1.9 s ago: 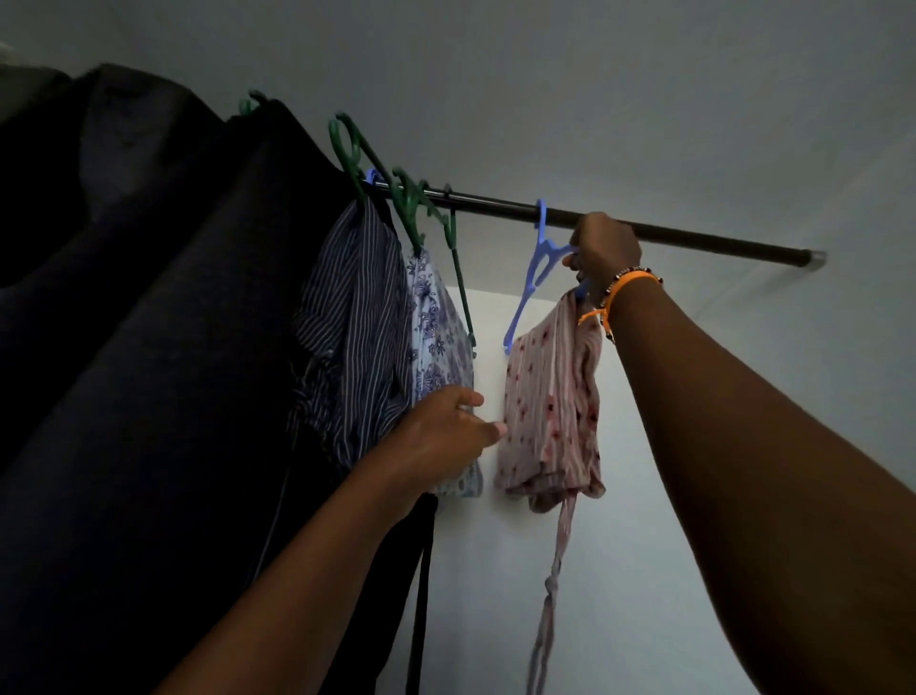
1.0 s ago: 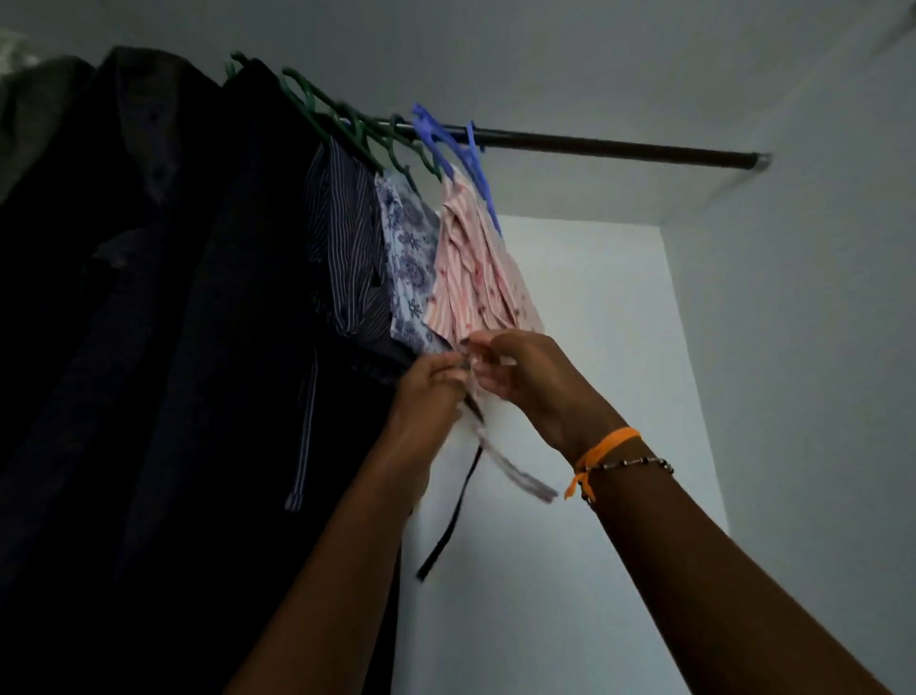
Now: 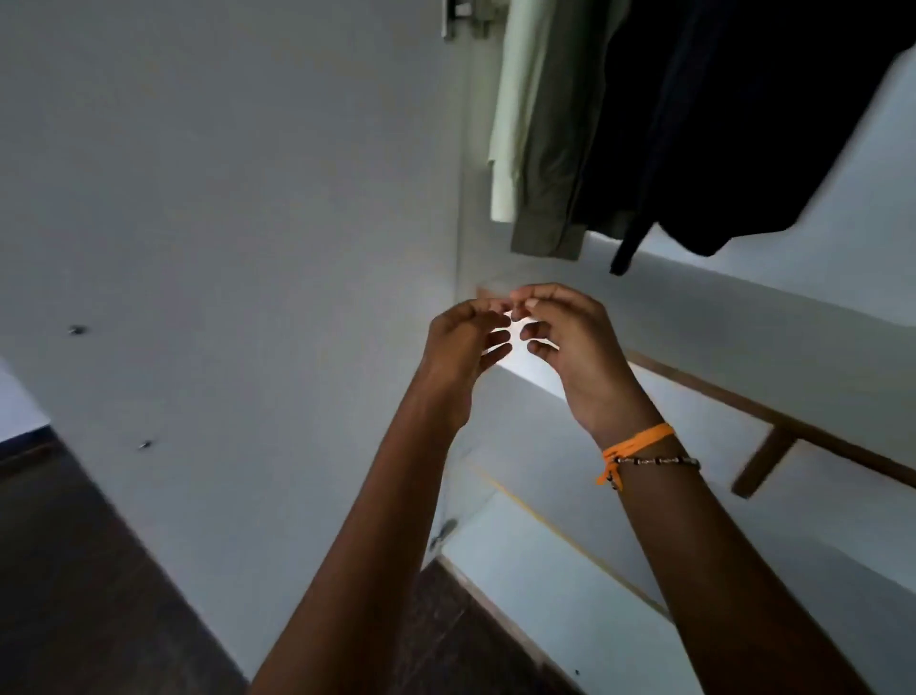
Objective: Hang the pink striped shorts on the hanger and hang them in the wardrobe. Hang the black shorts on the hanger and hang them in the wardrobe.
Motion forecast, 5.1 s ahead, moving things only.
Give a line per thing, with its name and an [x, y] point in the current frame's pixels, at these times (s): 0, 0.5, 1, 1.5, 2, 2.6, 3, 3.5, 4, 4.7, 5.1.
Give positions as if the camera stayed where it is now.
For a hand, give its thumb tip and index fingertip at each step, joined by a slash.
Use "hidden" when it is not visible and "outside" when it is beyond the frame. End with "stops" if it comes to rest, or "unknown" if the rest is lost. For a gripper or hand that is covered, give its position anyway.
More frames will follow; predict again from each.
left hand: [497, 315]/[513, 308] outside outside unknown
right hand: [529, 306]/[510, 301] outside outside unknown

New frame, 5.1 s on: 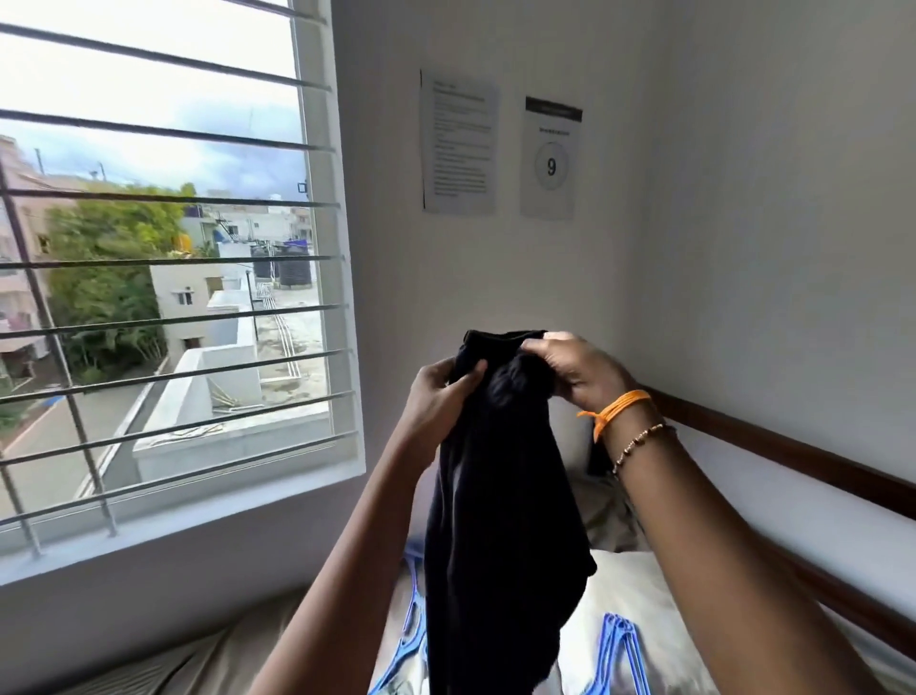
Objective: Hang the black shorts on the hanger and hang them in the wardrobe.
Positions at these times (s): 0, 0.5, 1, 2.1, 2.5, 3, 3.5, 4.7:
black shorts: [501, 516] [481, 452] [504, 344] [502, 456] [493, 523] [488, 529] [497, 535] [483, 525]
left hand: [483, 365]/[494, 365] [468, 301]/[471, 294] [408, 128]/[403, 184] [450, 363]/[446, 338] [438, 394]/[440, 384] [426, 401]/[433, 393] [420, 399]/[431, 402] [416, 421]/[400, 422]
right hand: [515, 352]/[521, 353] [539, 278]/[551, 261] [532, 145]/[529, 160] [557, 338]/[590, 307] [573, 391]/[587, 378] [570, 400]/[600, 387] [562, 381]/[592, 372] [527, 417]/[523, 407]

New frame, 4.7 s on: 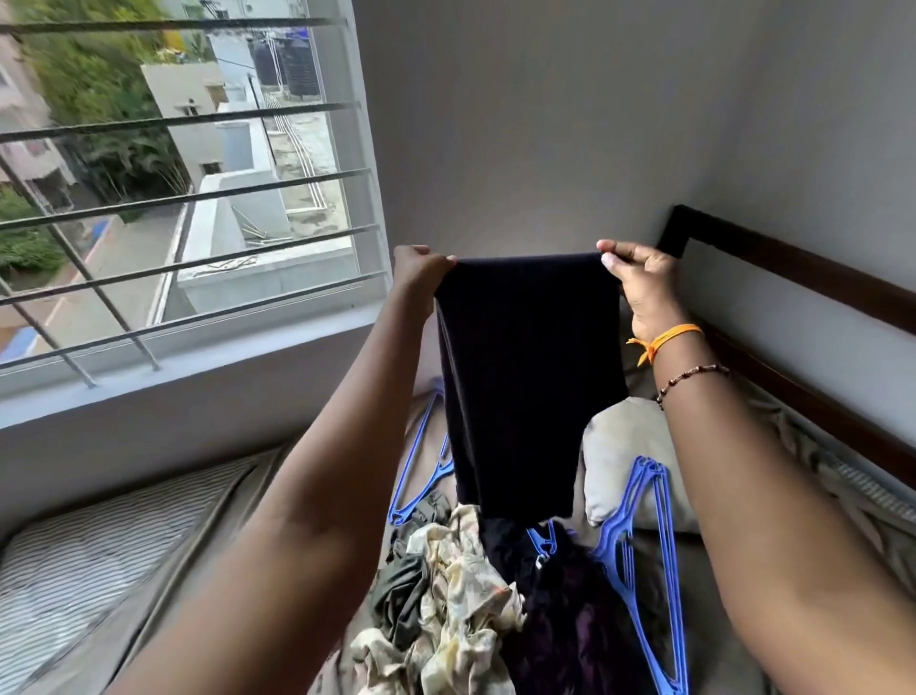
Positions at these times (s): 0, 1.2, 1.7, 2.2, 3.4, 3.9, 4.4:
black shorts: [527, 380] [533, 592] [522, 587] [522, 587] [526, 579] [513, 577] [507, 593]
blue plastic hanger: [637, 559] [637, 559] [634, 544] [619, 528] outside [521, 680] outside
left hand: [454, 265]/[434, 265] outside outside outside outside [459, 694]/[465, 677] [459, 694]/outside
right hand: [600, 262]/[596, 250] outside [641, 642]/[645, 624] [641, 596]/[640, 580] outside outside/[491, 692] [497, 602]/[521, 619]

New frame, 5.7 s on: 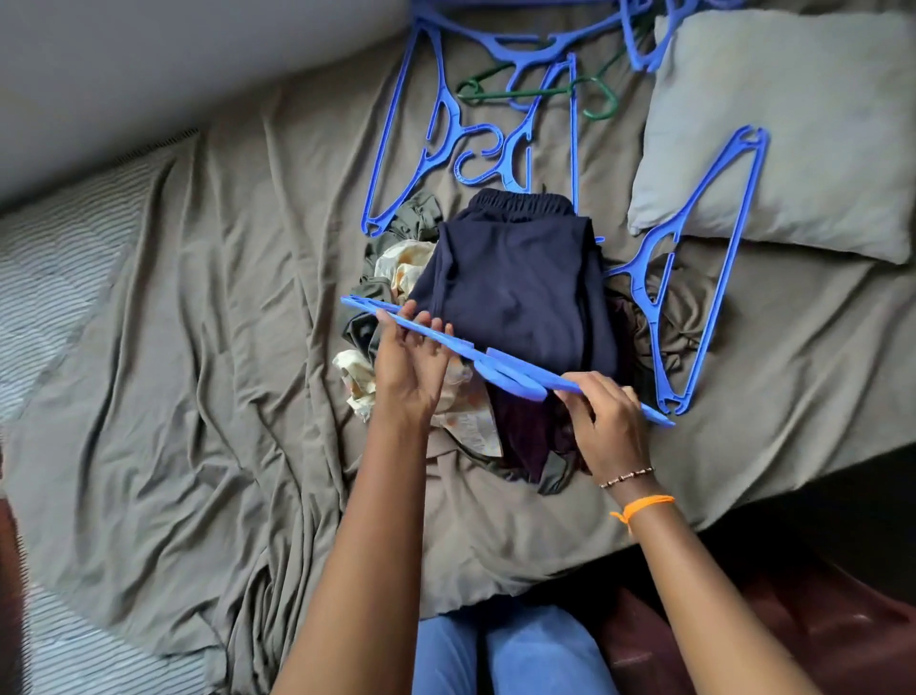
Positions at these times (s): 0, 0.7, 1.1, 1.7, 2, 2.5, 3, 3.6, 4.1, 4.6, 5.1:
black shorts: [518, 294] [506, 256] [530, 424] [564, 594] outside hidden hidden hidden hidden hidden hidden
blue plastic hanger: [504, 365] [588, 66] [655, 283] outside outside hidden hidden hidden hidden hidden hidden
left hand: [388, 309]/[417, 310] [428, 236]/[381, 167] [418, 277]/[401, 290] outside outside outside unknown
right hand: [561, 383]/[558, 387] [687, 274]/[616, 314] [823, 677]/[708, 668] outside outside unknown

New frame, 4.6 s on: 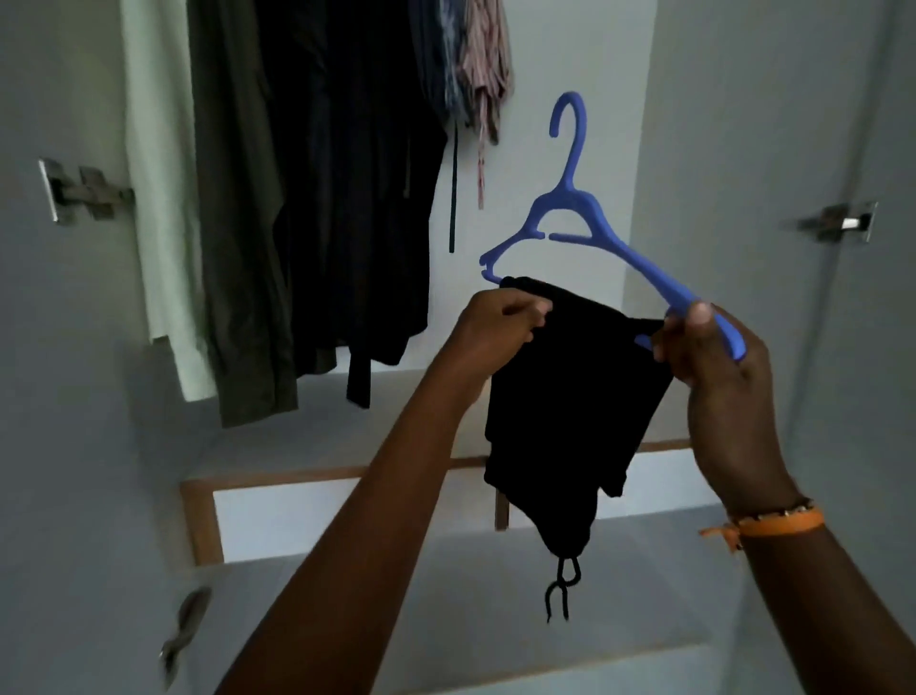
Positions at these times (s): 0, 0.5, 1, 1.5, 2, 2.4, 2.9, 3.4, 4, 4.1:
black shorts: [565, 401] [538, 171] [559, 84] [529, 85] [500, 95] [498, 62] [498, 62] [498, 62] hidden hidden
blue plastic hanger: [580, 229] [553, 58] outside outside outside outside outside hidden hidden hidden
left hand: [542, 301]/[556, 304] [510, 164]/[515, 171] [537, 57]/[541, 57] [515, 49]/[512, 43] [503, 61]/[502, 47] [496, 112]/[499, 100] [457, 179]/[464, 176] [307, 473]/[328, 449] unknown
right hand: [706, 293]/[664, 339] [620, 53]/[598, 91] outside outside outside [513, 97]/[501, 91] [488, 170]/[473, 166] [344, 472]/[314, 486] unknown

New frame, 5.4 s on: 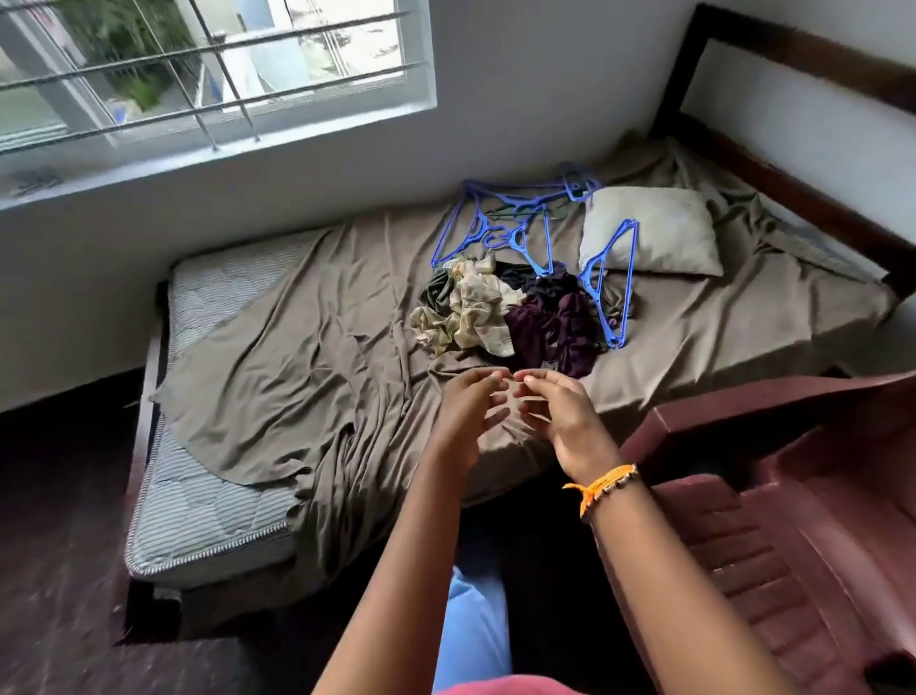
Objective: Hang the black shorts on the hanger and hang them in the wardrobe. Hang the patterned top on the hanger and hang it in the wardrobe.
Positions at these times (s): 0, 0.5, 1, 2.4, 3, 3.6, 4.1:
cream patterned top: [469, 308] [469, 308] [467, 302] [506, 200] [525, 189] [488, 185] [497, 185]
left hand: [500, 380]/[514, 375] [471, 282]/[478, 275] [459, 298]/[465, 300] [508, 64]/[513, 87] [486, 103]/[491, 125] [494, 56]/[481, 56] outside
right hand: [526, 380]/[512, 379] [491, 292]/[481, 290] [469, 287]/[474, 292] [516, 146]/[521, 100] [531, 64]/[516, 73] [539, 182]/[551, 173] [542, 158]/[529, 164]

